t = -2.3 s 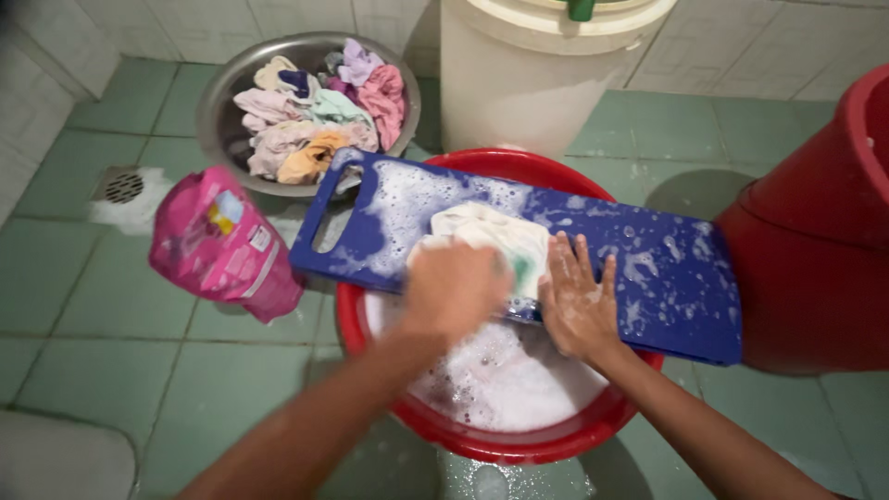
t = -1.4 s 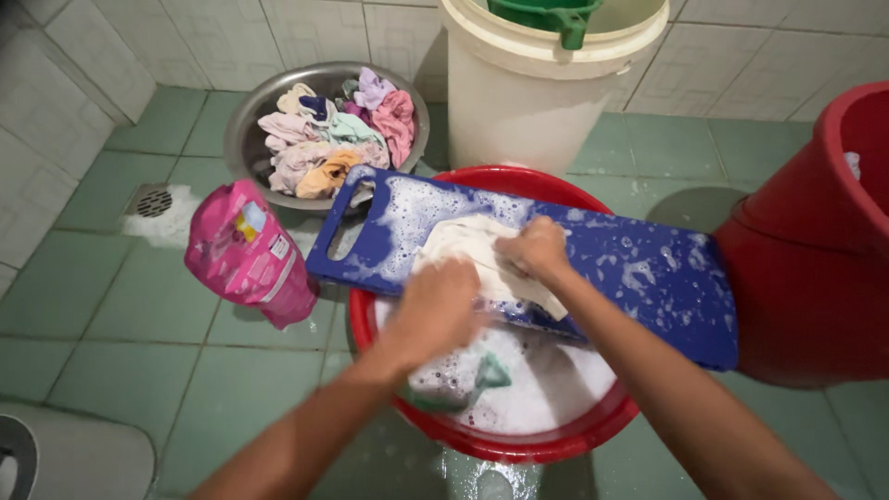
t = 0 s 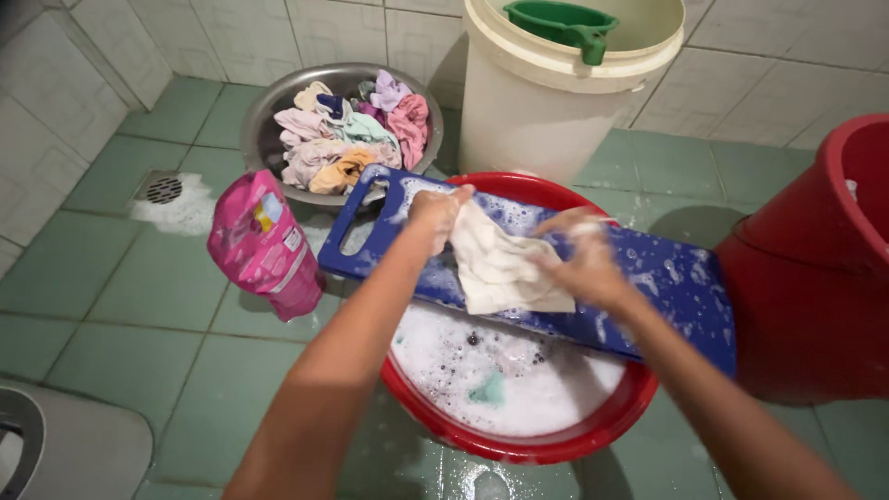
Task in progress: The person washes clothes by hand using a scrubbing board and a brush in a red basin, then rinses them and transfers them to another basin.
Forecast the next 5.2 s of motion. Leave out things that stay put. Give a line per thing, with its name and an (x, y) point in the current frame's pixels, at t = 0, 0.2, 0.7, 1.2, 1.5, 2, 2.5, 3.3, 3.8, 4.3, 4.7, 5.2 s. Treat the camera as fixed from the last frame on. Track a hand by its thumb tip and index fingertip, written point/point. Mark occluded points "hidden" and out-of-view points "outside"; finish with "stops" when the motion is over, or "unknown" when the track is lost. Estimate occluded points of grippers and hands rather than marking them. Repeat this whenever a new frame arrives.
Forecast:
white cloth garment: (500, 267) (497, 251) (537, 250) (548, 277) (520, 247) (534, 266) (535, 288) (529, 292) (523, 259) (557, 227) (595, 219) (759, 199)
left hand: (475, 196)/(468, 206) (486, 189)/(482, 188) (512, 209)/(513, 210) (574, 203)/(570, 197) (518, 144)/(497, 159) (542, 223)/(528, 230) (555, 209)/(548, 201) (552, 238)/(542, 244) (531, 216)/(509, 217) (530, 187)/(537, 202) (616, 192)/(616, 180) (769, 140)/(761, 170)
right hand: (530, 258)/(540, 235) (497, 288)/(509, 262) (606, 183)/(568, 199) (549, 216)/(526, 225) (537, 291)/(541, 272) (548, 221)/(527, 235) (528, 226)/(513, 242) (518, 234)/(509, 248) (531, 271)/(531, 237) (561, 192)/(560, 181) (557, 184)/(542, 193) (800, 193)/(752, 192)

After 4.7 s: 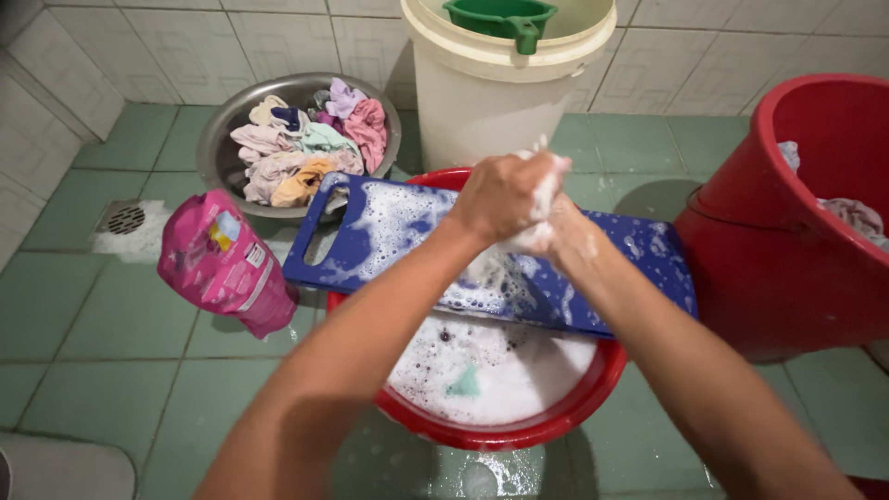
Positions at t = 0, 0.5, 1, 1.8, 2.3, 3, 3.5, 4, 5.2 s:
white cloth garment: (539, 208) (687, 176) outside hidden hidden hidden hidden hidden hidden
pale pink garment: hidden hidden hidden hidden (471, 313) (475, 294) (456, 355) (476, 282) (487, 313)
blue scrubbing board: (493, 258) (493, 258) (484, 246) stops
left hand: (556, 181)/(556, 169) (696, 119)/(695, 148) (636, 271)/(613, 268) (484, 376)/(485, 341) (432, 261)/(431, 276) (422, 246)/(405, 250) (402, 377)/(400, 366) (465, 250)/(482, 250) (492, 293)/(480, 291)
right hand: (511, 177)/(496, 187) (728, 167)/(686, 170) (762, 228)/(762, 211) (508, 320)/(493, 302) (501, 272)/(483, 290) (517, 259)/(519, 283) (488, 371)/(485, 356) (496, 251)/(484, 255) (504, 292)/(479, 303)

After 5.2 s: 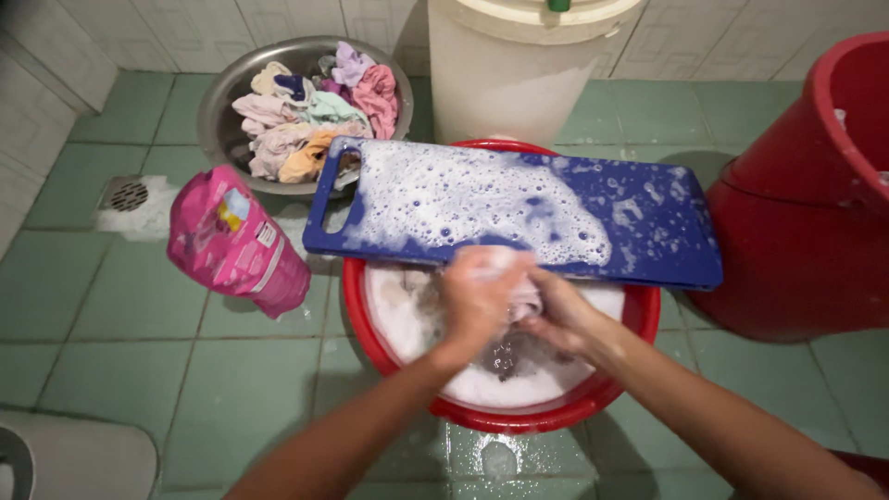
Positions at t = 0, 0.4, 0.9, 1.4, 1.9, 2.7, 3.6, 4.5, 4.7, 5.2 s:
pale pink garment: (514, 289) (523, 312) (505, 278) (486, 255) (503, 281) (560, 246) (527, 194) (521, 226) (533, 227) (531, 220)
green scrub brush: hidden hidden hidden hidden hidden hidden hidden (520, 174) (536, 198) (514, 215)
blue scrubbing board: (511, 214) (511, 214) (511, 214) (511, 214) (511, 214) (511, 214) (511, 214) (511, 235) stops
left hand: (523, 268)/(510, 266) (539, 266)/(532, 274) (455, 290)/(451, 279) (479, 236)/(485, 249) (467, 264)/(465, 275) (519, 258)/(522, 270) (468, 292)/(456, 276) (488, 193)/(487, 194) (515, 211)/(515, 203) (506, 225)/(497, 227)
right hand: (530, 267)/(504, 279) (506, 277)/(489, 291) (554, 306)/(565, 301) (556, 278)/(552, 227) (546, 272)/(522, 262) (583, 197)/(548, 184) (600, 204)/(611, 189) (530, 259)/(545, 210) (531, 258)/(548, 210) (538, 248)/(548, 212)

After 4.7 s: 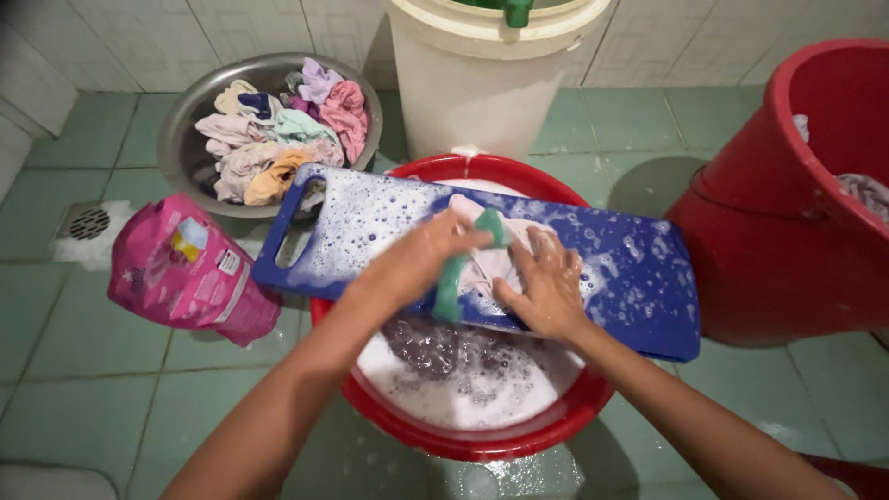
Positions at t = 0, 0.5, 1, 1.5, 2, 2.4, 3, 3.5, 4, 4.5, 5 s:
pale pink garment: (497, 253) (495, 245) (484, 236) (483, 256) (486, 244) (494, 251) (504, 260) (498, 264) (495, 265) (500, 257) (489, 259)
green scrub brush: (465, 257) (462, 258) (454, 274) (385, 225) (453, 252) (455, 250) (466, 243) (422, 239) (413, 244) (432, 258) (396, 216)
left hand: (471, 244)/(473, 234) (468, 254)/(461, 255) (502, 272)/(488, 248) (434, 211)/(429, 215) (482, 223)/(470, 230) (477, 231)/(472, 231) (474, 204)/(467, 215) (459, 214)/(449, 224) (465, 239)/(453, 241) (457, 238)/(452, 238) (457, 212)/(450, 215)
right hand: (496, 286)/(512, 235) (503, 275)/(513, 236) (492, 289)/(521, 230) (491, 291)/(525, 234) (488, 297)/(530, 231) (485, 296)/(540, 232) (486, 302)/(538, 236) (491, 299)/(547, 233) (493, 299)/(546, 235) (495, 299)/(545, 235) (492, 296)/(555, 235)

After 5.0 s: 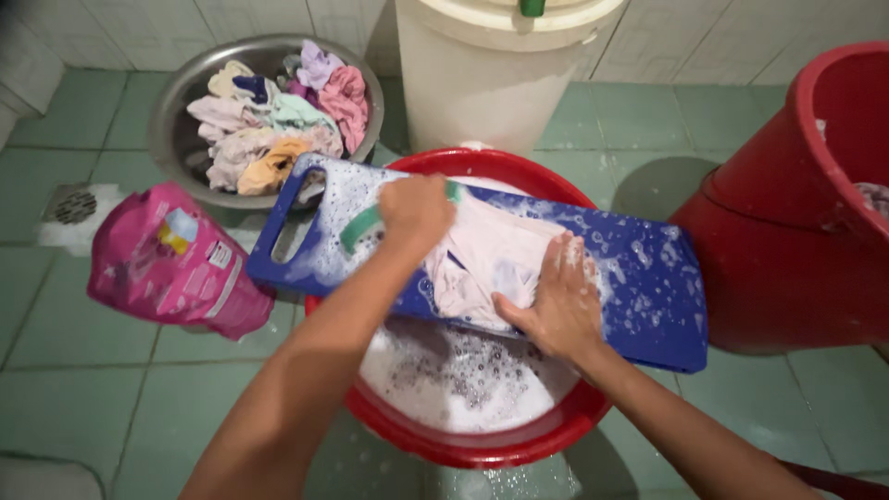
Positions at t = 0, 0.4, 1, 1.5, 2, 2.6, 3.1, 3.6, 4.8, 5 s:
pale pink garment: (495, 260) (503, 263) (495, 259) (482, 260) (479, 257) (485, 289) (491, 287) (491, 288) (484, 290) (457, 260)
green scrub brush: (399, 211) (432, 212) (399, 244) (356, 247) (404, 192) (450, 261) (452, 261) (456, 256) (368, 236) (362, 170)
left hand: (462, 209)/(454, 212) (477, 192)/(468, 203) (452, 236)/(437, 230) (389, 215)/(382, 233) (429, 177)/(447, 189) (495, 279)/(490, 261) (496, 283)/(487, 261) (496, 275)/(498, 241) (420, 249)/(417, 213) (419, 184)/(407, 165)
right hand: (496, 299)/(564, 237) (496, 300)/(563, 237) (497, 302)/(561, 239) (478, 227)/(495, 208) (498, 205)/(499, 198) (517, 233)/(505, 221) (510, 245)/(509, 236) (530, 248)/(529, 237) (547, 275)/(539, 281) (500, 242)/(500, 241)

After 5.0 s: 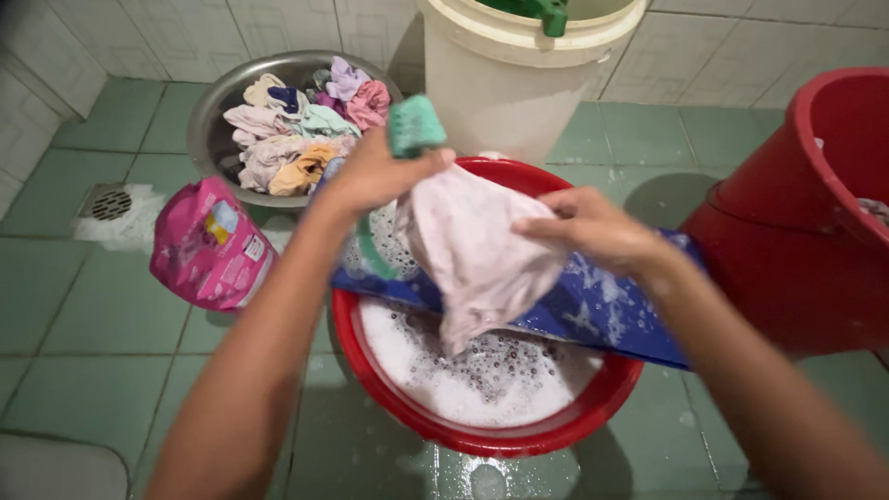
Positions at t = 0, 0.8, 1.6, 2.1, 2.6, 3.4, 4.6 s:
pale pink garment: (479, 250) (460, 255) (453, 263) (463, 272) (466, 262) (458, 262) (467, 274)
green scrub brush: (396, 164) (413, 264) (350, 244) (415, 247) (422, 260) (356, 226) (428, 241)
left hand: (448, 177)/(435, 162) (453, 236)/(446, 240) (418, 225)/(413, 236) (451, 217)/(447, 222) (458, 229)/(455, 232) (417, 214)/(412, 217) (452, 208)/(446, 212)
right hand: (519, 233)/(519, 234) (488, 261)/(498, 222) (494, 269)/(503, 229) (494, 280)/(517, 234) (495, 283)/(520, 233) stops

